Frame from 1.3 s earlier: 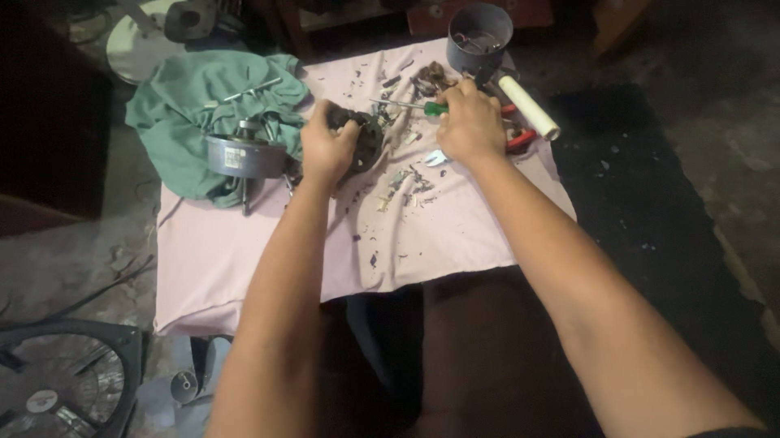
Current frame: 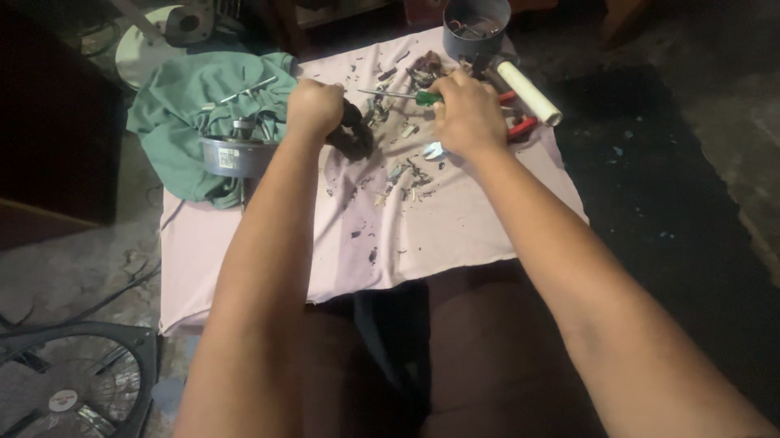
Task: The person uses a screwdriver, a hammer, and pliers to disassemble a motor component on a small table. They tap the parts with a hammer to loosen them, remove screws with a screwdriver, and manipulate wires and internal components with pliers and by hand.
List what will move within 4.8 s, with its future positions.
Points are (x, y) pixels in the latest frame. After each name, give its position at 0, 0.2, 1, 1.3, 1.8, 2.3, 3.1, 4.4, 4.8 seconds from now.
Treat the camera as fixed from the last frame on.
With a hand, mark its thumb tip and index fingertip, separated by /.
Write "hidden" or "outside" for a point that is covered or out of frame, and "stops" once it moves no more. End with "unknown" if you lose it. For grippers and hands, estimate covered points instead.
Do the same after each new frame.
dark motor stator: (350, 130) (346, 136) (346, 128) (354, 126) (358, 126) (364, 122) (365, 122) (346, 120) (344, 124)
green-handled screwdriver: (419, 97) (418, 100) (418, 103) (419, 102) (419, 104) (415, 104) (414, 105) (391, 108) (394, 115)
hammer with white handle: (519, 85) (519, 85) (519, 85) (519, 85) (519, 85) (519, 85) (519, 85) (536, 111) (522, 103)
left hand: (338, 89)/(332, 101) (338, 90)/(332, 97) (343, 70)/(341, 90) (358, 53)/(349, 82) (359, 48)/(345, 76) (376, 81)/(365, 77) (391, 104)/(388, 95) (350, 94)/(358, 87) (338, 88)/(354, 78)
right hand: (436, 108)/(435, 93) (435, 107)/(434, 94) (437, 108)/(430, 95) (439, 107)/(429, 94) (438, 108)/(431, 97) (432, 108)/(424, 96) (429, 109)/(422, 98) (453, 128)/(454, 89) (409, 128)/(408, 100)

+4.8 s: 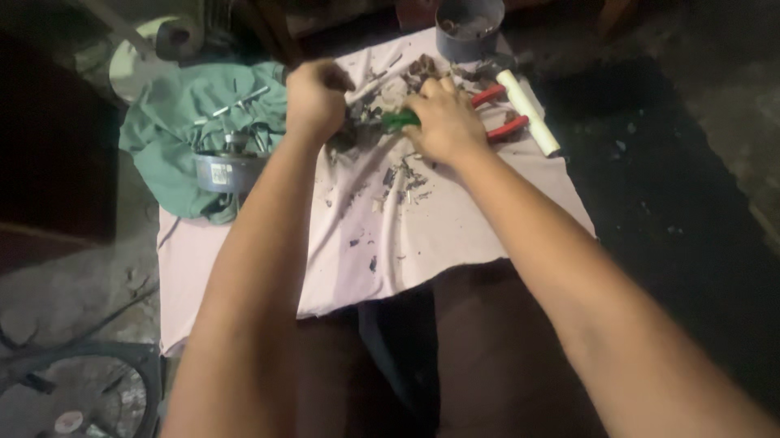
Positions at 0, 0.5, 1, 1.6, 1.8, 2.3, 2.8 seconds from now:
dark motor stator: (340, 131) (350, 147) (359, 146) (357, 148) stops
green-handled screwdriver: (390, 120) (409, 105) (413, 114) stops
left hand: (332, 95)/(348, 85) (355, 115)/(354, 109) (371, 110)/(366, 105) (372, 118)/(368, 111) (382, 128)/(375, 116) (398, 140)/(388, 125) (391, 128)/(399, 114)
right hand: (406, 133)/(403, 104) (426, 107)/(424, 92) (430, 110)/(429, 101) (428, 109)/(431, 102) (427, 107)/(431, 101) (421, 112)/(423, 98) (419, 110)/(420, 96)

